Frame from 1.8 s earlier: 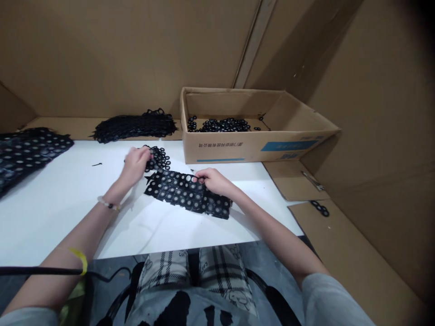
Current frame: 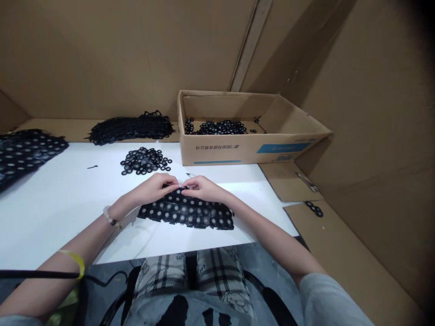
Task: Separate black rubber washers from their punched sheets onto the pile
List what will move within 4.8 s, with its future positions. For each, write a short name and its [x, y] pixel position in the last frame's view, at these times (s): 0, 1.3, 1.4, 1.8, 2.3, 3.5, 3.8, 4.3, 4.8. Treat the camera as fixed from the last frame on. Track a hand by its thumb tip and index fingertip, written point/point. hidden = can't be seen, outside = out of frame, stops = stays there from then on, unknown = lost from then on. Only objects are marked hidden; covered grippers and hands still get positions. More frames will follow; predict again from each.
black punched rubber sheet: [186, 209] [190, 210] [190, 210] [191, 210] [191, 203] [199, 214] [201, 215] [199, 214] [198, 216]
left hand: [178, 185]/[176, 189] [139, 156]/[138, 158] [140, 158]/[138, 159] [179, 191]/[167, 192] [167, 173]/[165, 179] [177, 191]/[170, 193] [183, 199]/[171, 200] [180, 192]/[172, 197] [182, 194]/[174, 197]

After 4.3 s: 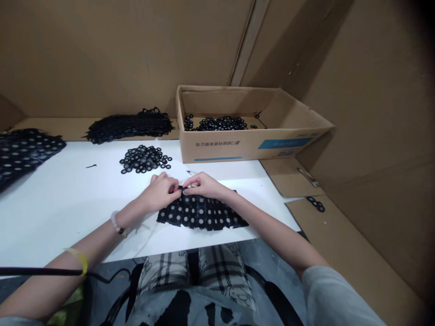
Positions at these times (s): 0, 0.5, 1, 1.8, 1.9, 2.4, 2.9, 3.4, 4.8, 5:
left hand: [180, 190]/[173, 195] [182, 192]/[175, 195] [183, 188]/[178, 187] [181, 184]/[171, 188] [182, 184]/[171, 189] [177, 184]/[175, 188] [182, 183]/[176, 190] [177, 182]/[174, 188] [180, 181]/[180, 185] [178, 188]/[177, 194]
right hand: [184, 193]/[181, 191] [186, 194]/[184, 195] [187, 192]/[183, 192] [183, 185]/[182, 186] [183, 185]/[180, 185] [183, 184]/[182, 186] [183, 183]/[186, 187] [183, 182]/[185, 186] [179, 187]/[183, 186] [177, 191]/[182, 190]

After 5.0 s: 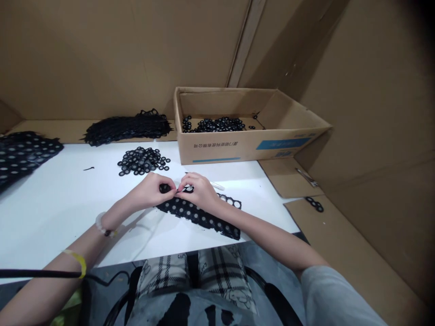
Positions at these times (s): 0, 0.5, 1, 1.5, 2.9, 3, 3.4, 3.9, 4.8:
left hand: [176, 190]/[176, 196] [174, 189]/[174, 195] [177, 187]/[173, 192] [178, 185]/[169, 192] [172, 189]/[164, 190] [172, 190]/[165, 191] [172, 191]/[165, 191] [175, 186]/[173, 184] [173, 180]/[171, 186]
right hand: [175, 194]/[180, 192] [176, 194]/[179, 193] [178, 190]/[179, 188] [177, 191]/[180, 189] [190, 167]/[191, 168] [188, 174]/[188, 173] [184, 177]/[176, 165] [178, 186]/[176, 184] [181, 185]/[179, 187]

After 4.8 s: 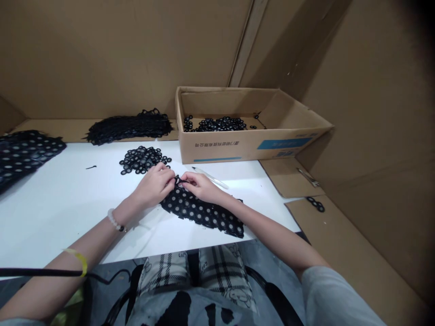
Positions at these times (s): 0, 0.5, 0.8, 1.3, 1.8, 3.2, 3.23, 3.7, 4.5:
black punched rubber sheet: [202, 209] [207, 206] [205, 207] [205, 207] [206, 212] [208, 211] [208, 211] [209, 211] [210, 214]
left hand: [175, 179]/[172, 185] [140, 153]/[143, 156] [157, 161]/[158, 153] [176, 176]/[173, 174] [177, 179]/[172, 183] [175, 183]/[176, 184] [175, 183]/[177, 184] [147, 157]/[148, 156] [179, 185]/[174, 188]
right hand: [182, 184]/[181, 185] [194, 176]/[190, 179] [191, 176]/[182, 174] [183, 180]/[179, 176] [182, 185]/[176, 183] [185, 179]/[185, 183] [185, 179]/[185, 183] [190, 174]/[188, 177] [182, 187]/[181, 187]

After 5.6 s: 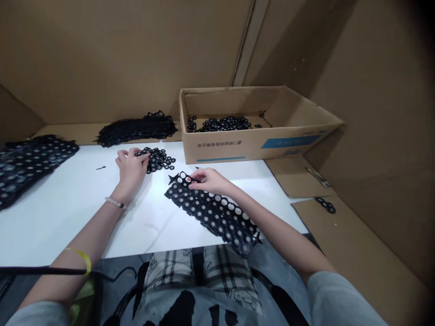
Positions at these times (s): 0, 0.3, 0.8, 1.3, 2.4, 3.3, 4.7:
black punched rubber sheet: [212, 212] [213, 211] [214, 214] [208, 209] [210, 211] [204, 207] [205, 208]
left hand: [147, 156]/[150, 154] [176, 176]/[173, 177] [181, 181]/[179, 188] [179, 178]/[179, 180] [179, 178]/[171, 181] [143, 152]/[146, 148] [183, 183]/[179, 190]
right hand: [189, 185]/[188, 183] [188, 181]/[192, 185] [186, 182]/[193, 187] [186, 177]/[187, 179] [188, 187]/[190, 184] [190, 187]/[192, 185] [185, 188]/[191, 188]

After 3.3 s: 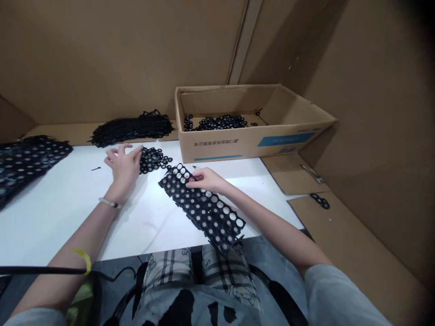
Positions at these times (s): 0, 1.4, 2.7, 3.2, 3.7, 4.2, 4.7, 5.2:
black punched rubber sheet: [202, 206] [203, 207] [201, 204] [197, 203] [201, 205] [195, 200] [194, 200] [196, 204]
left hand: [140, 152]/[142, 148] [181, 182]/[177, 189] [165, 170]/[167, 172] [155, 159]/[154, 154] [186, 190]/[179, 193] [158, 164]/[159, 173] [157, 163]/[161, 159] [187, 193]/[178, 196]
right hand: [187, 186]/[190, 185] [182, 188]/[189, 187] [187, 178]/[192, 183] [190, 190]/[190, 189] [184, 189]/[184, 189] [184, 186]/[191, 185] [191, 194]/[186, 181] [186, 193]/[189, 177]

